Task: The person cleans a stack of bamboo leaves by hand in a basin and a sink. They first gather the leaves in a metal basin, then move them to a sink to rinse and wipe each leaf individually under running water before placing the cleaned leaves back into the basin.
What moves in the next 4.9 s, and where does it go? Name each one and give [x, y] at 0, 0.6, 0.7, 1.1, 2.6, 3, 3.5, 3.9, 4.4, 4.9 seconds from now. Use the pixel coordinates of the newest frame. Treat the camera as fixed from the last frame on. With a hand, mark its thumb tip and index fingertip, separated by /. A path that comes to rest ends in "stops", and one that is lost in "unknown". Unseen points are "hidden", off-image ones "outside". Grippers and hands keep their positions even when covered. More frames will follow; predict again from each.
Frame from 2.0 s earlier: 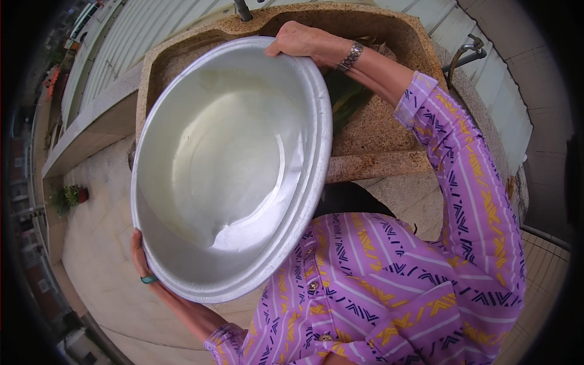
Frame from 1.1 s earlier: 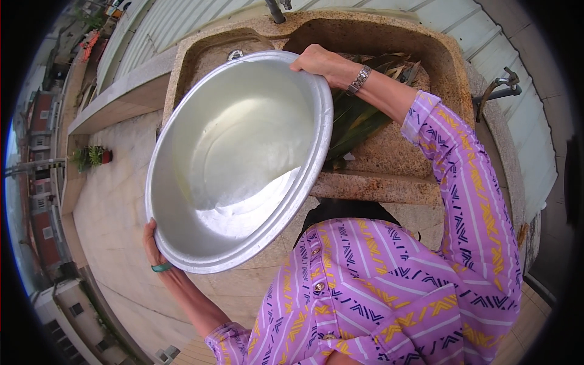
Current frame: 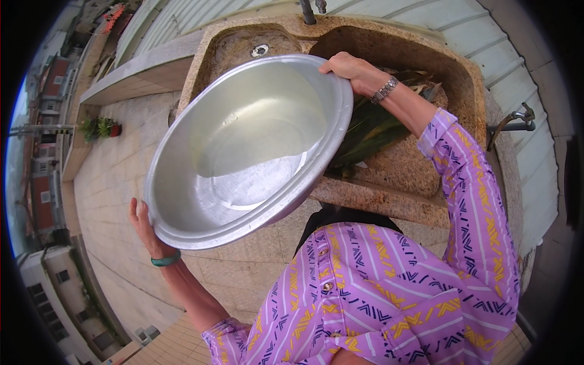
large metal basin: [248, 152] [249, 148] [251, 146] [250, 141] [247, 152] [239, 145] [228, 124] [214, 121] [203, 113] [212, 124]
pile of green bamboo leaves: [376, 123] [376, 123] [376, 123] [377, 113] [405, 144] stops
left hand: [146, 207]/[155, 196] [194, 247]/[173, 227] [194, 246]/[172, 225] [185, 245]/[168, 228] [175, 262]/[154, 236] [161, 247]/[146, 228] [110, 195]/[113, 185] [84, 176]/[98, 177] [77, 166]/[91, 166] [97, 204]/[107, 199]
right hand: [318, 69]/[319, 76] [317, 59]/[325, 68] [323, 57]/[327, 70] [318, 118]/[321, 111] [386, 130]/[386, 129] [384, 136]/[386, 132] [382, 135]/[382, 133] [381, 137]/[380, 135] [382, 140]/[381, 138] [382, 141]/[382, 137]

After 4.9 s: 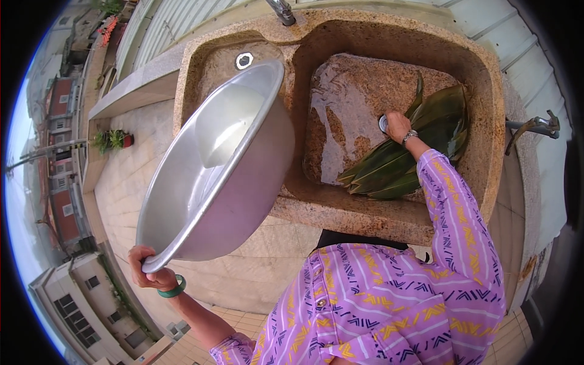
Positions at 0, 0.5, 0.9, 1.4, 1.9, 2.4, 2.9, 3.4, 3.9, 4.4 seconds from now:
large metal basin: [217, 167] [203, 164] [182, 135] [168, 89] [149, 110] [153, 166] [189, 115] [219, 113] [237, 130] [249, 139]
round metal drain stopper: [385, 123] [385, 123] [387, 125] [388, 127] [388, 125] [371, 125] stops
chrome swivel faucet with lever: [282, 11] [282, 11] [282, 11] [282, 11] [282, 11] [282, 11] [282, 11] [282, 11] outside [198, 31]
left hand: [150, 275]/[150, 255] [135, 259]/[140, 246] [93, 177]/[102, 185] [78, 98]/[85, 116] [66, 132]/[69, 147] [117, 250]/[82, 220] [142, 177]/[137, 165] [174, 174]/[167, 169] [176, 194]/[175, 184] [180, 205]/[183, 193]
right hand: [390, 125]/[390, 120] [389, 125]/[387, 117] [390, 125]/[390, 117] [390, 126]/[390, 120] [385, 120]/[388, 116] [274, 100]/[262, 110] [281, 96]/[277, 80] [312, 61]/[322, 57] outside outside

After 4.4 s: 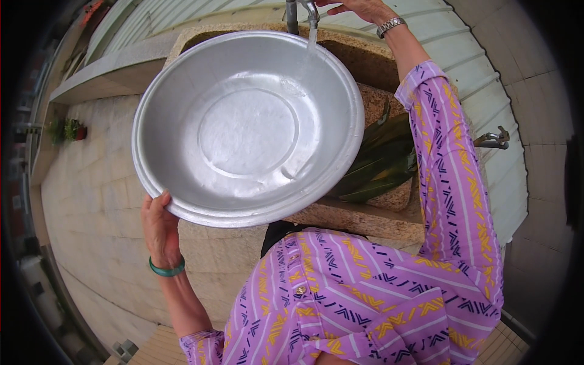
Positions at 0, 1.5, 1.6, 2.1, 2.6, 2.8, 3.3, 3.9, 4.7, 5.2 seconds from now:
large metal basin: [248, 129] [366, 103] [367, 97] [370, 92] [306, 118] [274, 125] [207, 107] [145, 89] [137, 70] [185, 83]
chrome swivel faucet with lever: [304, 12] [304, 12] [304, 12] [304, 12] [304, 12] [304, 12] [304, 12] [304, 12] [303, 9] [295, 31]
left hand: [164, 191]/[165, 179] [263, 137]/[272, 133] [264, 119]/[275, 119] [280, 70]/[281, 74] [205, 117]/[210, 119] [171, 142]/[179, 144] [127, 158]/[134, 157] [82, 56]/[81, 63] [84, 43]/[79, 54] [104, 123]/[108, 121]
right hand: outside [469, 74]/[466, 82] [468, 92]/[463, 96] [450, 147]/[448, 144] [417, 127]/[412, 129] [383, 102]/[377, 106] [298, 63]/[299, 73] [220, 80]/[221, 81] outside outside/[341, 7]

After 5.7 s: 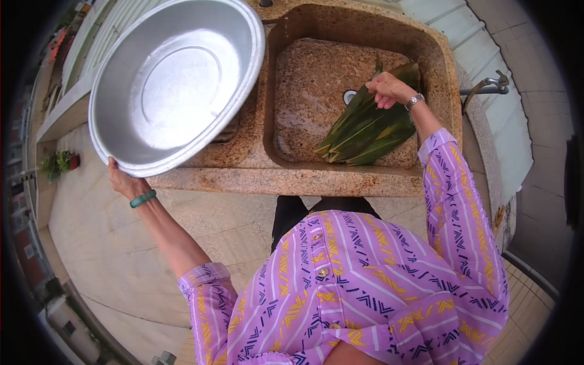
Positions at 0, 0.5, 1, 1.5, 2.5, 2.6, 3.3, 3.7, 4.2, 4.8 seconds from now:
large metal basin: [177, 87] [196, 74] stops
pile of green bamboo leaves: [372, 123] [378, 117] [382, 115] [379, 117] [387, 123] [387, 123] [383, 115] [356, 94] [355, 93] [348, 91]
single narrow bamboo leaf: hidden hidden hidden hidden hidden hidden hidden [379, 108] [382, 112] [393, 104]
chrome swivel faucet with lever: [266, 3] [266, 3] outside hidden outside stops
left hand: [111, 158]/[116, 149] [113, 151]/[111, 161] outside outside [348, 107]/[337, 108] [349, 107]/[338, 108] [349, 137]/[330, 134] [313, 101]/[293, 99] [313, 119]/[304, 116] [303, 121]/[295, 114]
right hand: [370, 83]/[374, 92] [365, 120]/[379, 126] [348, 128]/[348, 119] [351, 120]/[353, 122] [363, 107]/[366, 110] [363, 107]/[367, 110] [384, 130]/[387, 141] [376, 92]/[389, 102] [391, 100]/[400, 111] [332, 105]/[335, 112]

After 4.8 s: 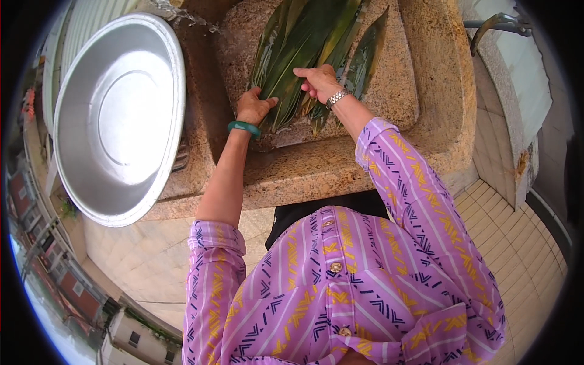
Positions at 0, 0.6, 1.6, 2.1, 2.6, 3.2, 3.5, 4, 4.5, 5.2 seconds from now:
pile of green bamboo leaves: [301, 57] [281, 40] [265, 53] [273, 61] [290, 37] stops
small bunch of bamboo leaves: hidden hidden hidden hidden [248, 64] [259, 66] [255, 71] [254, 71] [255, 67] [263, 66]
left hand: [269, 99]/[259, 92] [235, 79]/[229, 80] [259, 93]/[254, 85] [257, 86]/[245, 85] [249, 102]/[244, 98] [253, 88]/[266, 90] [260, 101]/[263, 98] [257, 93]/[266, 94] [254, 91]/[271, 93] [260, 99]/[264, 94]
right hand: [295, 72]/[301, 80] [245, 50]/[263, 47] unknown

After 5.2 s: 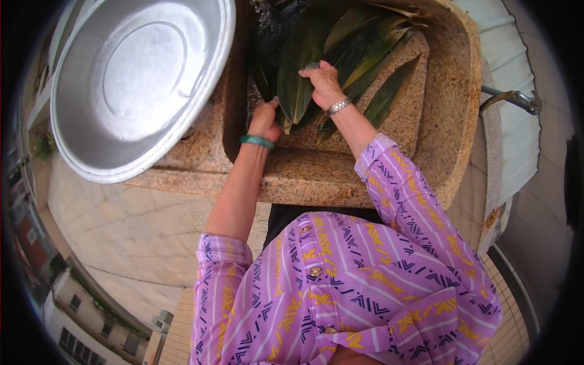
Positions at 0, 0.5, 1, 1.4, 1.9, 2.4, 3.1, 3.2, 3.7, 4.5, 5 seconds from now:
small bunch of bamboo leaves: [292, 64] [290, 69] [295, 66] [279, 67] [280, 74] [279, 73] [273, 66] [275, 64] [275, 59] [277, 18] [249, 70]
left hand: [278, 95]/[282, 91] [280, 95]/[284, 95] [280, 98]/[273, 95] [263, 90]/[284, 93] [286, 89]/[292, 97] [271, 82]/[273, 86] [272, 90]/[282, 94] [278, 88]/[286, 91] [274, 77]/[289, 86] [264, 12]/[279, 19] [211, 93]/[217, 99]
right hand: [300, 71]/[308, 65] [303, 71]/[316, 70] [305, 62]/[315, 57] [282, 59]/[291, 46] [282, 57]/[299, 59] [321, 53]/[306, 67] [279, 64]/[294, 57] [280, 64]/[289, 59] [279, 66]/[291, 61] outside [313, 31]/[301, 32]

